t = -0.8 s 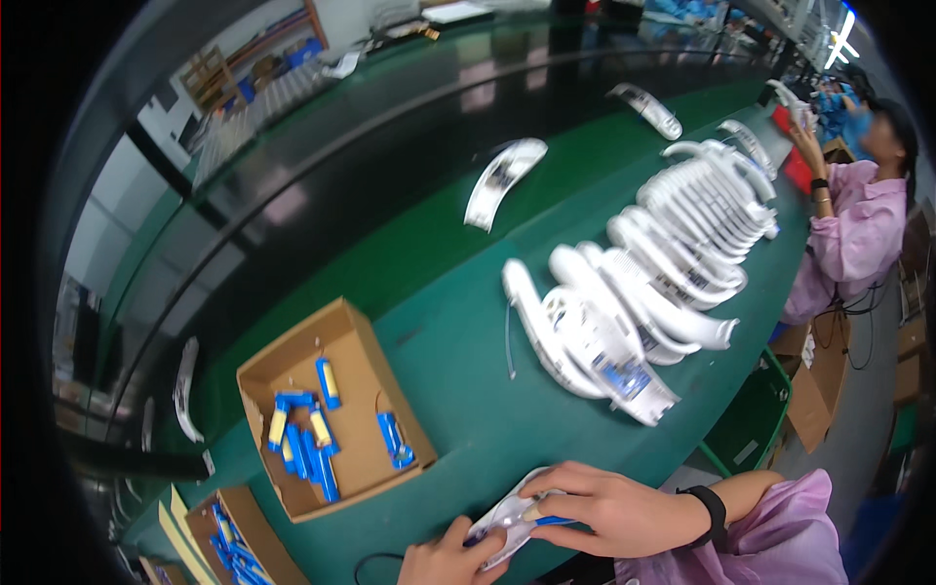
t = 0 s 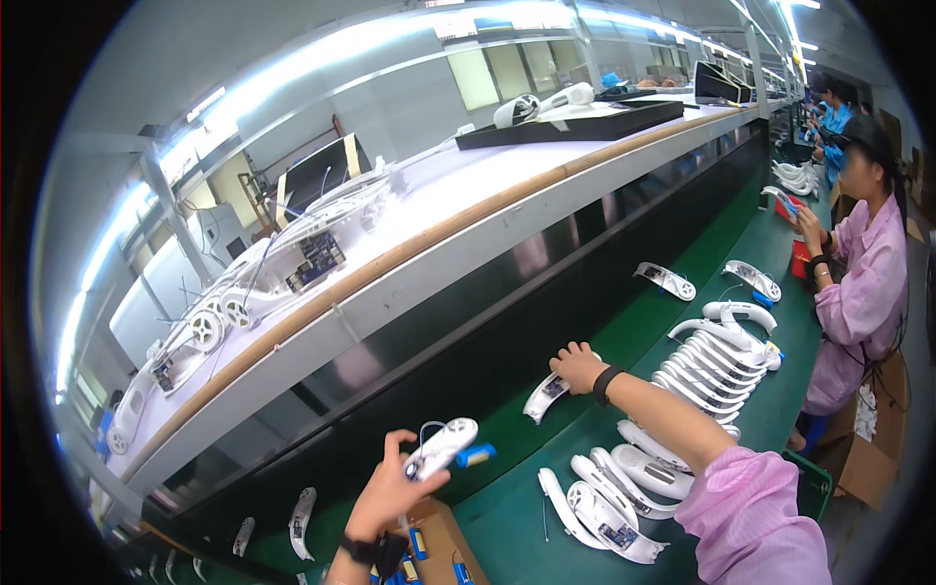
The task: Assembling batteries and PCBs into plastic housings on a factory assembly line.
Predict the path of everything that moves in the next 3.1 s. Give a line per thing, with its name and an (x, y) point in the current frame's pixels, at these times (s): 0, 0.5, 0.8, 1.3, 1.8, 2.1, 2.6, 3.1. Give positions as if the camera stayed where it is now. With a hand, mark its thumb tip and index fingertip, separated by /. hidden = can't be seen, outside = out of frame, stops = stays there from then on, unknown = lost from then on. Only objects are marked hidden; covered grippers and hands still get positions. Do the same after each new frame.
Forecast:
white plastic housing with PCB: (439, 449) (444, 473) stops
white plastic housing with PCB: (553, 389) outside outside outside outside outside outside outside
left hand: (448, 479)/(410, 440) outside/(490, 550) outside outside outside outside outside outside
right hand: (571, 386)/(557, 370) outside/(550, 581) outside outside outside outside outside outside

